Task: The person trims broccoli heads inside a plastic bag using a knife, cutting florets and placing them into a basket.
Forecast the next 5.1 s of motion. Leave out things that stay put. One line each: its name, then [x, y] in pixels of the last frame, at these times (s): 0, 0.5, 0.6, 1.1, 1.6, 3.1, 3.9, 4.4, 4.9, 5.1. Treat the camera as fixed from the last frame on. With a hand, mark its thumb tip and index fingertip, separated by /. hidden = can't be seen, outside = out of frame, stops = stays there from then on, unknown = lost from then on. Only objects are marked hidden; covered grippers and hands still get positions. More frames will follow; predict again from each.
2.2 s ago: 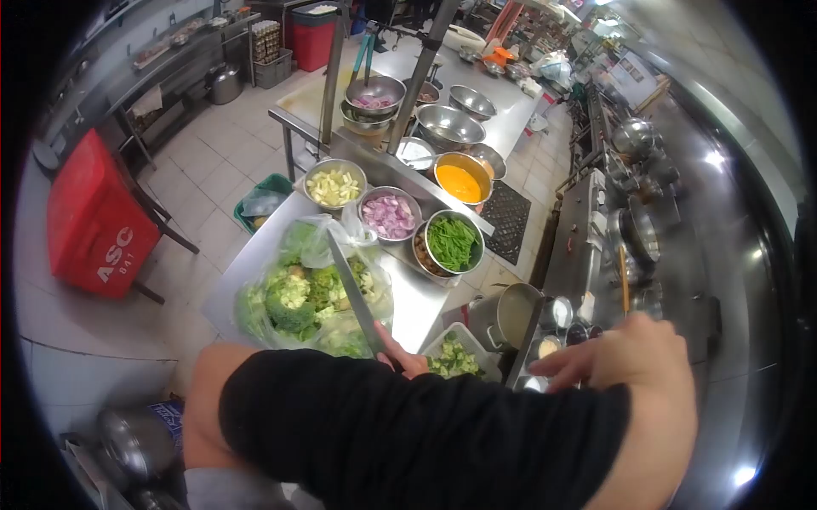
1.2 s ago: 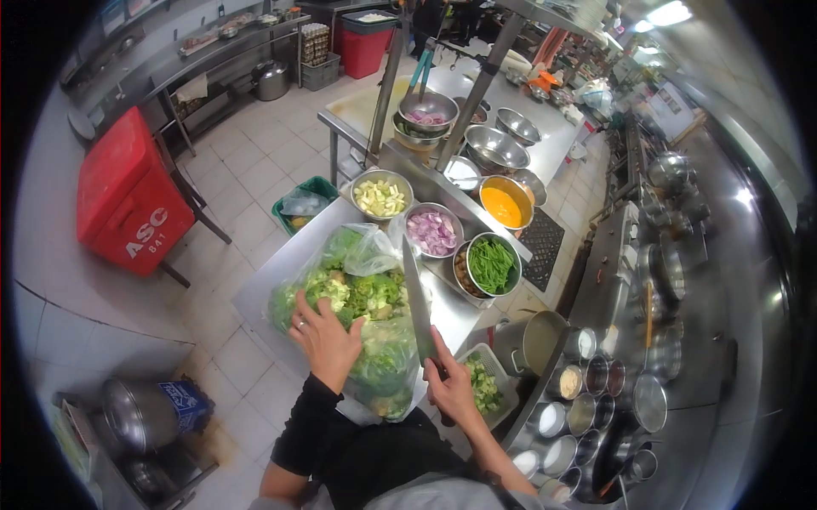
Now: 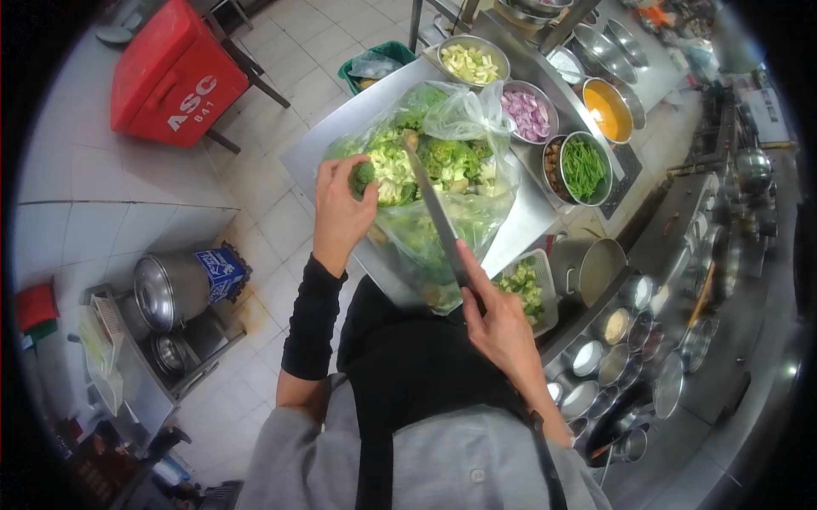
large black-handled kitchen knife: [443, 227] [416, 236] [413, 235] [438, 212] [515, 213] [435, 227] [516, 186] [686, 306] [597, 309] [562, 259]
broccoli head: [387, 172] [382, 175] [381, 175] [388, 167] [398, 171] [388, 182] [406, 164] stops
broccoli floret: hidden hidden hidden hidden hidden hidden [369, 176] [534, 303] hidden hidden
left hand: [369, 182]/[365, 157] [359, 189]/[358, 166] [360, 189]/[358, 166] [318, 170]/[330, 158] [391, 156]/[380, 141] [378, 182]/[378, 162] [367, 190]/[370, 158] [539, 318]/[537, 306] [575, 392]/[557, 376] [583, 439]/[575, 421]
right hand: [467, 295]/[466, 238] [452, 298]/[441, 240] [450, 297]/[438, 239] [468, 287]/[465, 224] [511, 278]/[511, 277] [478, 298]/[462, 242] [527, 274]/[539, 211] [658, 340]/[681, 321] [574, 337]/[578, 328] [543, 303]/[552, 289]

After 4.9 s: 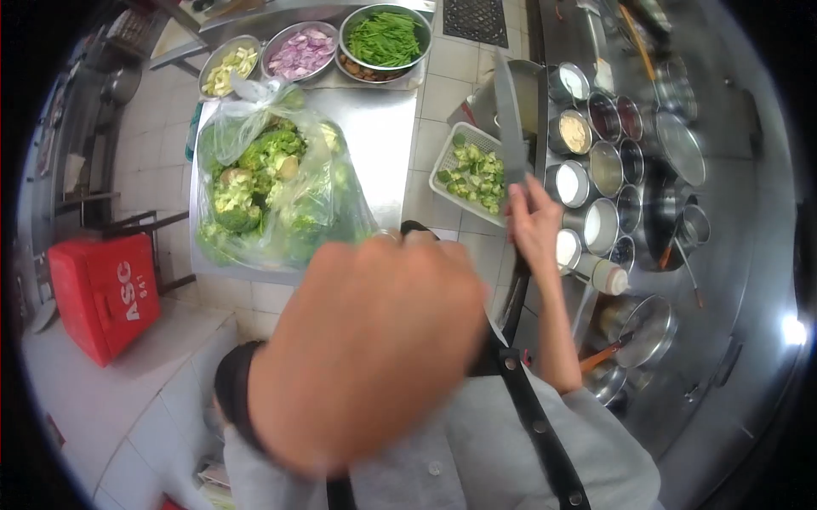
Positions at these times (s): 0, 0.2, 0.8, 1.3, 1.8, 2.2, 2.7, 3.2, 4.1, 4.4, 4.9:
large black-handled kitchen knife: [512, 140] [416, 134] [338, 156] [330, 95] [278, 172] [265, 205] [260, 219] [256, 171] [271, 225] [250, 203] [277, 218]
broccoli head: [236, 200] [236, 200] [236, 200] [236, 200] [241, 203] [216, 217] [208, 224] [206, 232] [217, 228] [215, 233] [222, 239]
left hand: [471, 294]/[425, 294] [512, 361]/[470, 350] [590, 380]/[590, 345] [343, 248]/[320, 202] [227, 208]/[214, 195] [219, 224]/[192, 219] [215, 230]/[199, 233] [214, 249]/[187, 231] [226, 224]/[199, 230] [215, 240]/[198, 241] [212, 246]/[206, 244]
right hand: [511, 187]/[513, 174] [437, 189]/[436, 167] [385, 206]/[381, 183] [378, 199]/[378, 165] [330, 221]/[344, 216] [320, 241]/[335, 235] [305, 236]/[312, 230] [314, 214]/[327, 212] [362, 250]/[283, 232] [337, 224]/[267, 202] [382, 234]/[306, 228]

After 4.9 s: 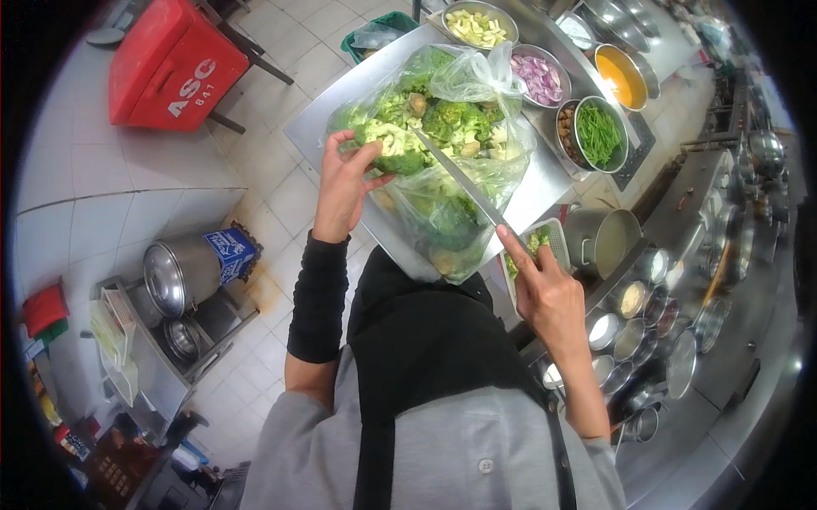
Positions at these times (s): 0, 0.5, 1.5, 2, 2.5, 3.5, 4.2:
large black-handled kitchen knife: [470, 189] [480, 205] [493, 207] [494, 203] [491, 147] [543, 207] [528, 165]
broccoli head: [391, 147] [389, 136] [400, 138] [407, 138] [396, 137] [403, 124] [431, 121]
left hand: [377, 142]/[361, 132] [405, 149]/[366, 128] [367, 121]/[386, 114] [370, 121]/[397, 117] [381, 144]/[360, 117] [388, 135]/[378, 111] [412, 130]/[402, 113]
right hand: [526, 275]/[502, 226] [540, 278]/[517, 222] [549, 284]/[519, 244] [545, 282]/[519, 245] [522, 233]/[513, 176] [550, 243]/[550, 213] [532, 238]/[549, 179]

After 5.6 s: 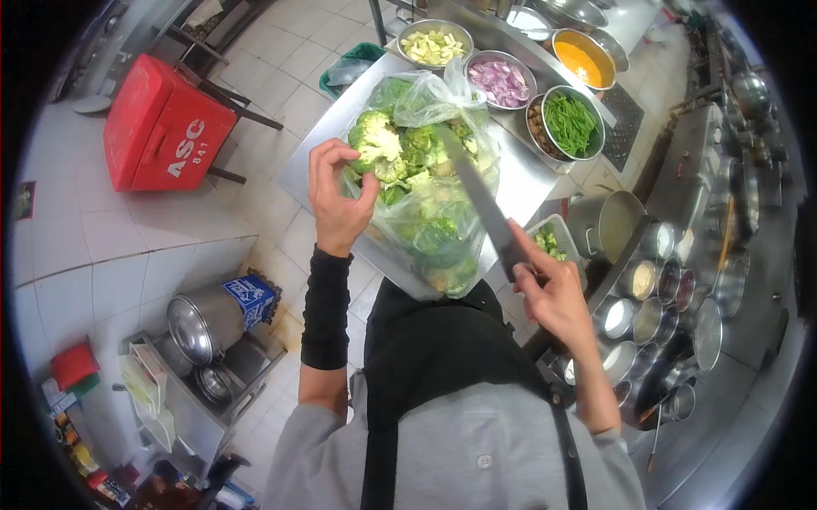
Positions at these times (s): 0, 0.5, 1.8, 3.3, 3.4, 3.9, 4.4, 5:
large black-handled kitchen knife: [485, 207] [509, 234] [519, 179] [440, 198] [423, 186] [406, 137] [401, 140] [424, 153]
broccoli head: [377, 144] [379, 156] [384, 174] [385, 158] [380, 157] [354, 177] [419, 184] [477, 195]
left hand: [367, 173]/[356, 153] [354, 167]/[340, 152] [369, 152]/[368, 142] [394, 164]/[361, 156] [391, 169]/[363, 157] [334, 186]/[336, 160] [421, 202]/[418, 159] [470, 186]/[465, 161]
right hand: [518, 278]/[509, 227] [528, 266]/[525, 232] [547, 238]/[542, 195] [497, 272]/[463, 219] [483, 255]/[448, 201] [459, 188]/[439, 150] [439, 199]/[433, 152] [578, 195]/[588, 180]

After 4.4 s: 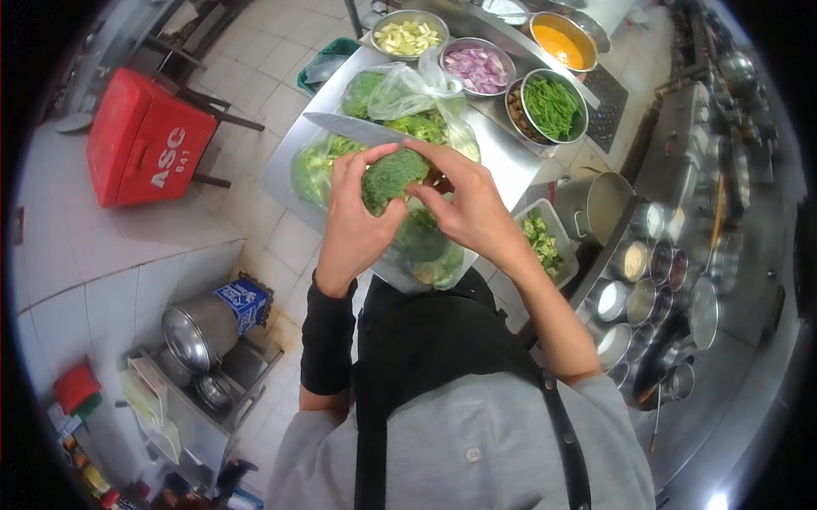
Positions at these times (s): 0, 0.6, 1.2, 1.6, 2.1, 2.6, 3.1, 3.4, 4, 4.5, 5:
large black-handled kitchen knife: [377, 134] [401, 146] [401, 146] [401, 146] [401, 146] [401, 146] [401, 146] [399, 143] [401, 136] [458, 194] [455, 190]
broccoli head: [394, 178] [455, 185] [448, 199] [451, 206] [462, 202] [399, 186] [387, 185] [368, 174] [320, 160] [318, 135] [321, 130]
left hand: [398, 197]/[391, 153] [448, 176]/[441, 152] [452, 217]/[447, 166] [449, 223]/[458, 160] [460, 197]/[458, 166] [390, 196]/[380, 156] [371, 189]/[358, 160] [362, 183]/[345, 151] [319, 183]/[296, 173] [324, 159]/[302, 152] [327, 155]/[305, 147]
right hand: [415, 192]/[407, 145] [562, 180]/[571, 164] [542, 232]/[546, 219] [462, 213]/[463, 168] [543, 171]/[558, 162] [546, 260]/[549, 258] [488, 217]/[485, 204] [438, 190]/[436, 176] [438, 172]/[444, 149] [508, 260]/[503, 224] [510, 259]/[504, 220]

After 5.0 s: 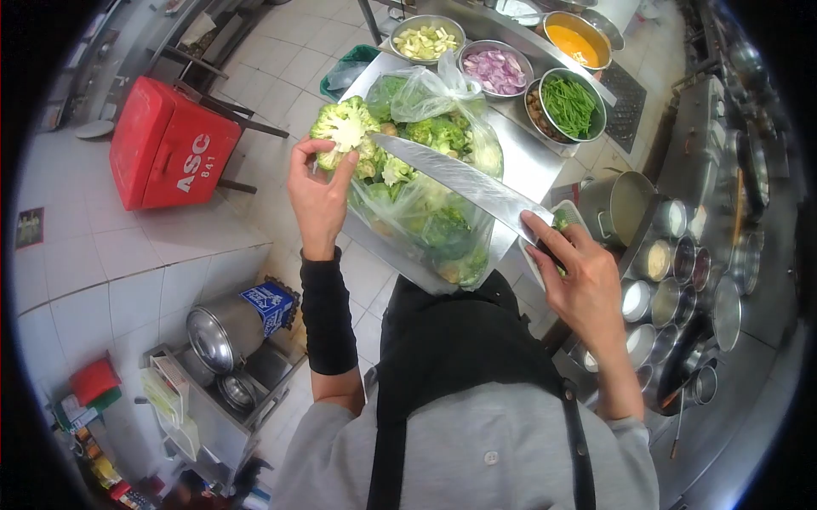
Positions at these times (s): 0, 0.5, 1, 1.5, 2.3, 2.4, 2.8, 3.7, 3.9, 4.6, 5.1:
large black-handled kitchen knife: [479, 187] [503, 189] [520, 211] [503, 189] [477, 184] [472, 176] [480, 165] [481, 197] [485, 195] [473, 167] [477, 175]
broccoli head: [346, 131] [341, 132] [328, 148] [379, 154] [416, 152] [415, 151] [419, 144] [391, 135] [391, 132] [405, 123] [405, 113]
left hand: [352, 155]/[331, 147] [333, 151]/[319, 139] [324, 167]/[307, 152] [380, 170]/[353, 148] [410, 170]/[385, 149] [407, 168]/[386, 151] [390, 157]/[402, 156] [383, 144]/[362, 129] [383, 143]/[363, 127] [394, 134]/[379, 115] [393, 124]/[378, 113]
right hand: [533, 253]/[526, 214] [548, 248]/[545, 212] [539, 253]/[539, 235] [518, 247]/[523, 248] [495, 245]/[510, 253] [493, 241]/[508, 249] [497, 231]/[510, 238] [543, 265]/[512, 218] [548, 263]/[516, 216] [545, 224]/[504, 175] [548, 224]/[502, 178]

